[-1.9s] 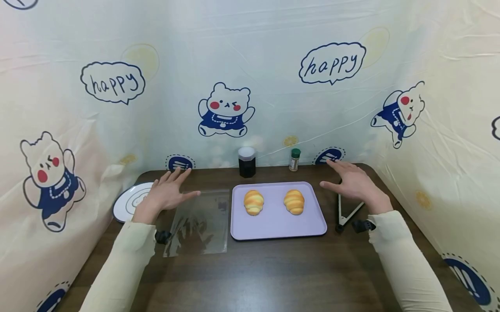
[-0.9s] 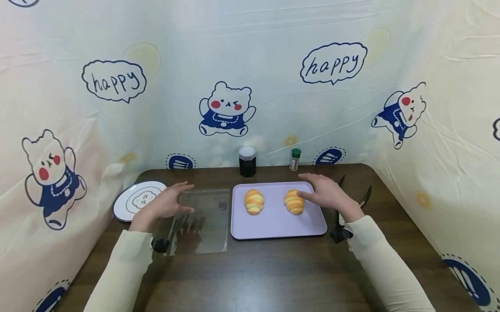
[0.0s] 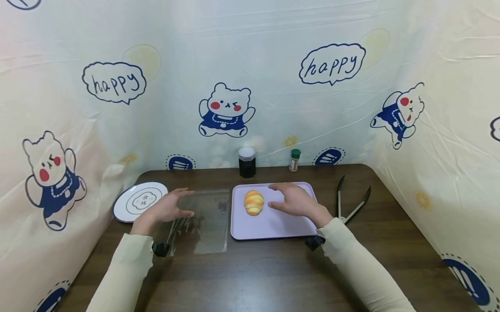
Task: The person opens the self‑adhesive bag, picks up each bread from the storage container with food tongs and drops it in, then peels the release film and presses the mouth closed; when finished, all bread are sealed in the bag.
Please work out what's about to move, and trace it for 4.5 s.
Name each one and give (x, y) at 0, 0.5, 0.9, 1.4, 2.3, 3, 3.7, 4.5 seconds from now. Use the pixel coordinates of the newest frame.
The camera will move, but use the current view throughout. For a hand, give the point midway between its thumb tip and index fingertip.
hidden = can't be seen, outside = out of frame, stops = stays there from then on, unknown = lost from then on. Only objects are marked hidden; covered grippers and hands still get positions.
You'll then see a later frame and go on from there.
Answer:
left hand: (186, 203) (186, 204) (185, 206) (183, 208) (182, 213) (181, 215) (181, 218) (179, 204)
right hand: (261, 196) (245, 202) (233, 208) (222, 216) (215, 227) (215, 228) (214, 227) (229, 207)

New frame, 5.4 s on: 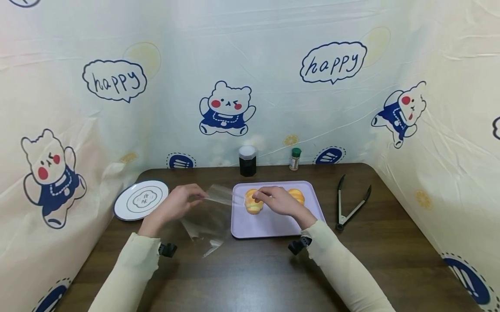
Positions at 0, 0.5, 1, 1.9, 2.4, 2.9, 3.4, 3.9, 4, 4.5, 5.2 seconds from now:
clear plastic bag: (211, 217) (216, 219) (217, 218) (219, 217) (220, 218) (222, 219) (222, 217) (223, 214) (223, 214) (221, 213) (220, 210)
left hand: (197, 200) (204, 204) (207, 205) (227, 198) (231, 202) (231, 203) (228, 206) (221, 202) (221, 203) (216, 201) (211, 201)
right hand: (247, 197) (237, 202) (236, 205) (233, 201) (233, 200) (235, 199) stops

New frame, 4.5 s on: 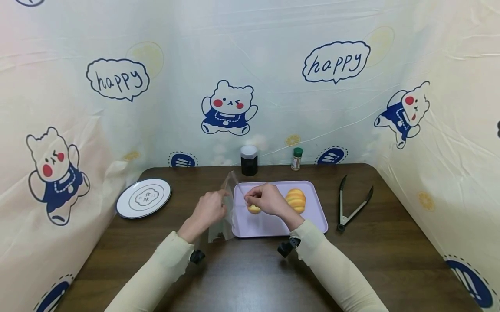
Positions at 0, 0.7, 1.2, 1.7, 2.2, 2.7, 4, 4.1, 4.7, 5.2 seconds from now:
clear plastic bag: (223, 211) (222, 209) (221, 208) (218, 204) (208, 191) (212, 201) (217, 215) stops
left hand: (218, 200) (213, 200) (213, 200) (211, 198) (189, 189) (194, 196) (215, 212) (215, 210) (218, 207) (218, 205)
right hand: (238, 200) (239, 200) (238, 199) (237, 201) (234, 202) (235, 204) (237, 200) (237, 200) (245, 196) (272, 188)

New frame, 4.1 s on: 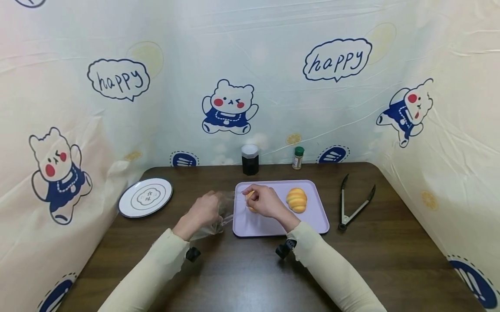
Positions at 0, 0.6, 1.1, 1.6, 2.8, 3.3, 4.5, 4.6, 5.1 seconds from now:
black-tipped metal tongs: (353, 205) (353, 205) (353, 205) (353, 205) (353, 203) (349, 199) (347, 195) (346, 193) (327, 188)
right hand: (238, 199) (245, 196) (273, 188) (308, 185) (346, 202) (347, 203) (347, 199) (345, 196) (326, 192)

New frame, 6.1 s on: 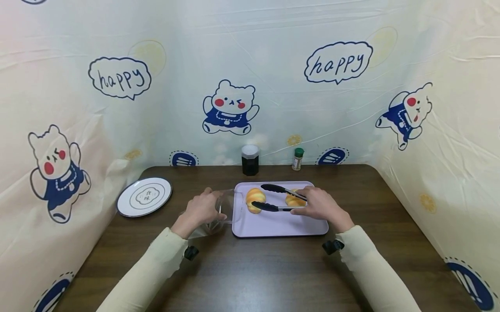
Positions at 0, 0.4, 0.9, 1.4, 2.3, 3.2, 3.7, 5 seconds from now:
black-tipped metal tongs: (288, 201) (286, 204) (285, 204) (289, 199) (280, 206) (271, 204) stops
striped croissant bread: (255, 200) (255, 200) (256, 201) (255, 194) (240, 206) (232, 204) stops
right hand: (287, 203) (284, 205) (283, 205) (288, 201) (282, 206) (271, 205) (270, 203) (267, 204)

